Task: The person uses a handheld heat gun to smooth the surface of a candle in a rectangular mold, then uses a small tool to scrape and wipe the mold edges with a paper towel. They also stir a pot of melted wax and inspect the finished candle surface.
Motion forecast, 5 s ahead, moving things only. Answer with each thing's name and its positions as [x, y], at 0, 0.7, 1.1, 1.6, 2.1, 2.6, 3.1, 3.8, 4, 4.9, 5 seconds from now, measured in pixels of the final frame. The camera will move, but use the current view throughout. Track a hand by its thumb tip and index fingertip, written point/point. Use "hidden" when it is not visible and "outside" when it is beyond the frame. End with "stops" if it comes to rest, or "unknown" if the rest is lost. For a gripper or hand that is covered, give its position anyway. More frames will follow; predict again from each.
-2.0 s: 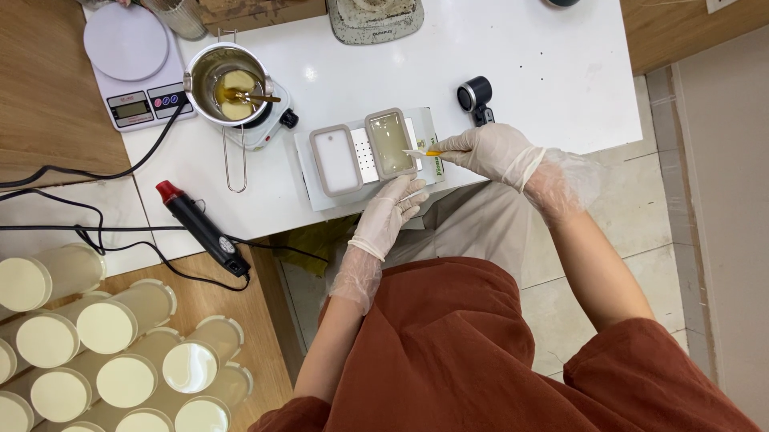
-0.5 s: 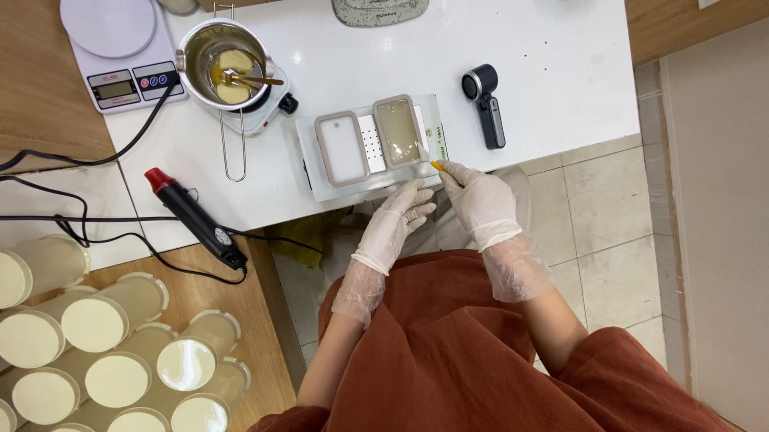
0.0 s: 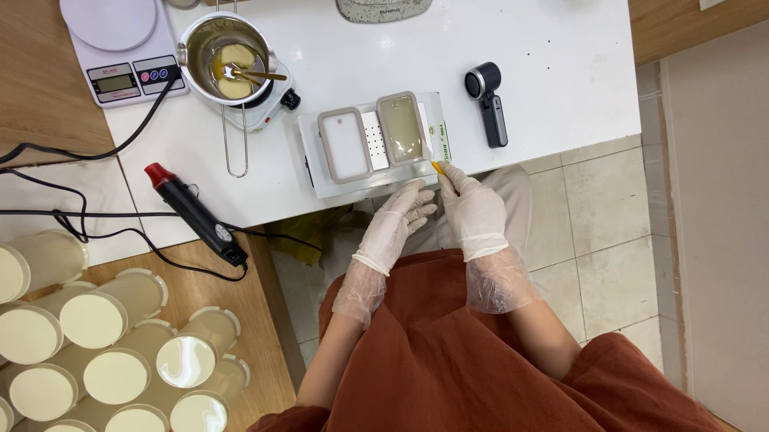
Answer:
yellow-handled palette knife: [436, 167] [442, 157] [438, 164] [430, 163] [416, 169] [414, 171] [417, 177] [438, 186] [449, 174] [445, 163] [449, 166]
left hand: [408, 191]/[422, 183] [407, 192]/[421, 184] [404, 193]/[417, 186] [400, 189]/[412, 183] [395, 186]/[406, 177] stops
right hand: [440, 178]/[441, 164] [442, 167]/[446, 146] [448, 169]/[422, 166] [432, 177]/[430, 150] [430, 198]/[415, 161] [428, 201]/[413, 166] [436, 204]/[419, 172] [443, 205]/[438, 172] [454, 192]/[449, 163] [474, 186]/[448, 160] [459, 187]/[453, 158]

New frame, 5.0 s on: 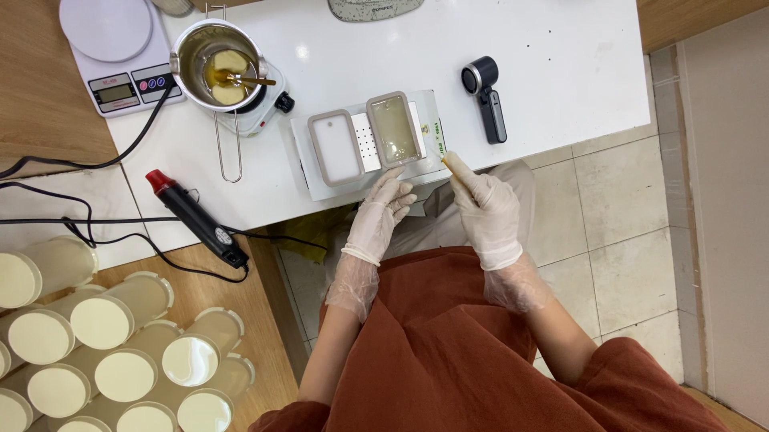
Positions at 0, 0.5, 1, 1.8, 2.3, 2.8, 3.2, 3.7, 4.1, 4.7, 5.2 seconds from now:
yellow-handled palette knife: [445, 161] [448, 161] [445, 164] [448, 180] [460, 137] [427, 137] [424, 136] [433, 136] hidden hidden hidden
left hand: [391, 180]/[400, 169] [391, 181]/[400, 169] [393, 181]/[402, 168] [391, 208]/[404, 200] [369, 241]/[381, 232] [357, 241]/[367, 231] [338, 246]/[348, 236] [323, 250]/[331, 240] [271, 271]/[274, 257] [114, 355]/[103, 329] outside
right hand: [456, 182]/[449, 153] [453, 175]/[449, 155] [455, 178]/[447, 161] [458, 182]/[438, 197] [455, 150]/[449, 141] [423, 147]/[428, 140] [422, 149]/[433, 139] [433, 138]/[433, 135] [471, 141]/[472, 141] [532, 125]/[526, 118] [554, 138]/[547, 130]

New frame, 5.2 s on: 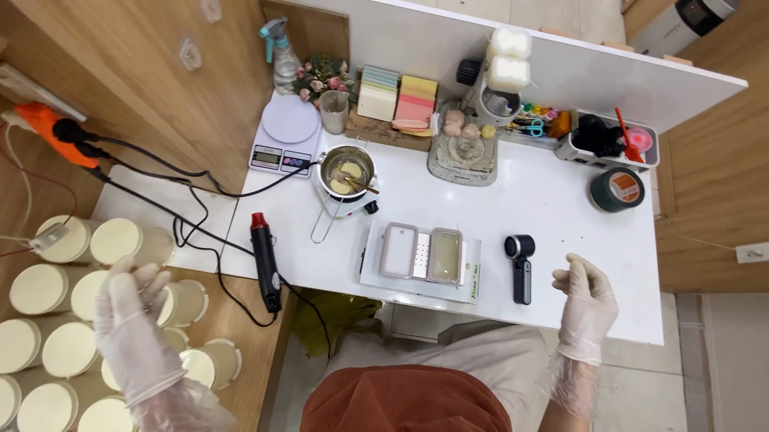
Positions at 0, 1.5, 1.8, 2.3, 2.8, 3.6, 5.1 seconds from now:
folded white paper towel: hidden [437, 104] [432, 217] [458, 307] [434, 279] [439, 274] [445, 269]
rectangular mold with yellowish wax: [445, 256] [445, 256] [445, 256] [445, 256] [445, 256] [445, 256] [442, 227]
left hand: [121, 276]/[129, 259] [285, 235]/[289, 224] [390, 250]/[387, 232] [434, 304]/[438, 300] [417, 267]/[422, 269] [424, 260]/[426, 263] [430, 256]/[431, 257]
right hand: [577, 265]/[573, 259] [448, 113]/[440, 112] [462, 222]/[448, 220] [455, 309]/[452, 303] [434, 268]/[435, 272] [437, 262]/[439, 265] [445, 256]/[449, 260]

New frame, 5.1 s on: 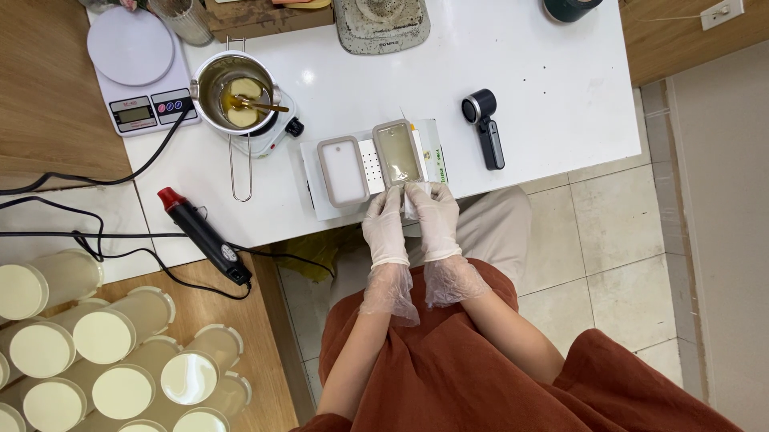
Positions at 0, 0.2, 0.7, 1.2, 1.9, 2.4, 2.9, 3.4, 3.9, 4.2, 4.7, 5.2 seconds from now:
folded white paper towel: [416, 199] [416, 200] [420, 198] [426, 196] [441, 193] [492, 179] [478, 194] [467, 209] [426, 121] [420, 135] [460, 145] [445, 190]
left hand: [394, 190]/[397, 188] [394, 190]/[397, 189] [396, 190]/[398, 188] [397, 192]/[399, 190] [398, 191]/[400, 192] [434, 213]/[443, 216] [477, 231]/[449, 203] [454, 222]/[451, 223] [414, 205]/[415, 202] [404, 200]/[405, 198] [400, 199]/[405, 197] [405, 192]/[409, 194]
right hand: [411, 185]/[417, 187] [413, 185]/[419, 187] [417, 183]/[423, 185] [423, 180]/[429, 182] [442, 177]/[447, 180] [509, 170]/[500, 179] [499, 178]/[480, 173] [463, 208]/[458, 202] [422, 106]/[408, 110] [415, 118]/[403, 125] [466, 127]/[461, 132] [437, 193]/[440, 182]

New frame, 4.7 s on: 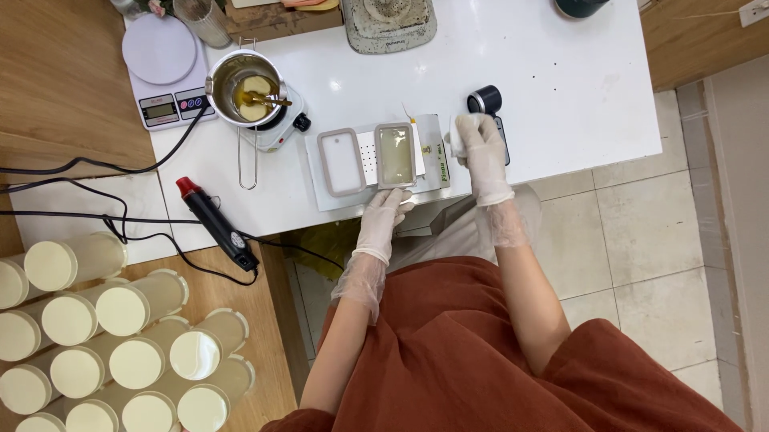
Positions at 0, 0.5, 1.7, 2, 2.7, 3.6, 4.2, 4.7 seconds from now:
folded white paper towel: [457, 137] [442, 183] [431, 172] [430, 172] [439, 173] [443, 167] [435, 171] [441, 179]
left hand: [397, 190]/[403, 189] [402, 183]/[407, 186] [407, 178]/[410, 181] stops
right hand: [461, 118]/[458, 125] [433, 185]/[438, 175] [423, 173]/[431, 168] [423, 173]/[431, 168] [432, 174]/[438, 168] [443, 167]/[442, 163] [436, 169]/[433, 168] [440, 174]/[436, 169]

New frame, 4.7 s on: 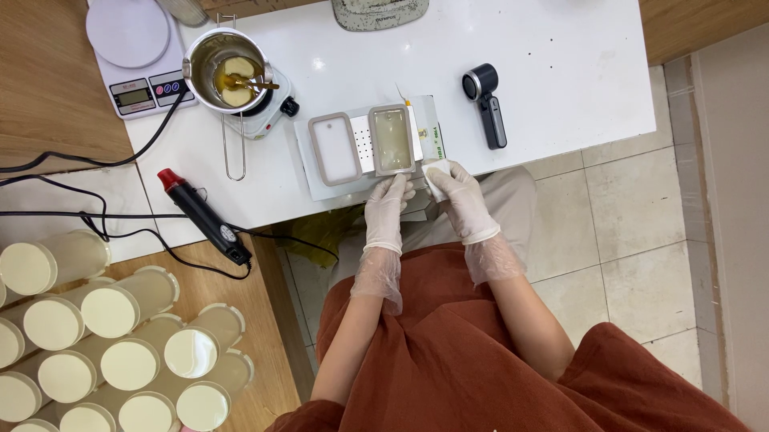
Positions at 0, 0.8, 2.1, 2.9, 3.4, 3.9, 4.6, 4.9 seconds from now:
right hand: [434, 172]/[430, 166] [417, 169]/[425, 171] [424, 161]/[433, 163] [424, 163]/[433, 164] [419, 170]/[427, 170] [419, 171]/[427, 172] [430, 164]/[437, 166] [428, 165]/[435, 168]

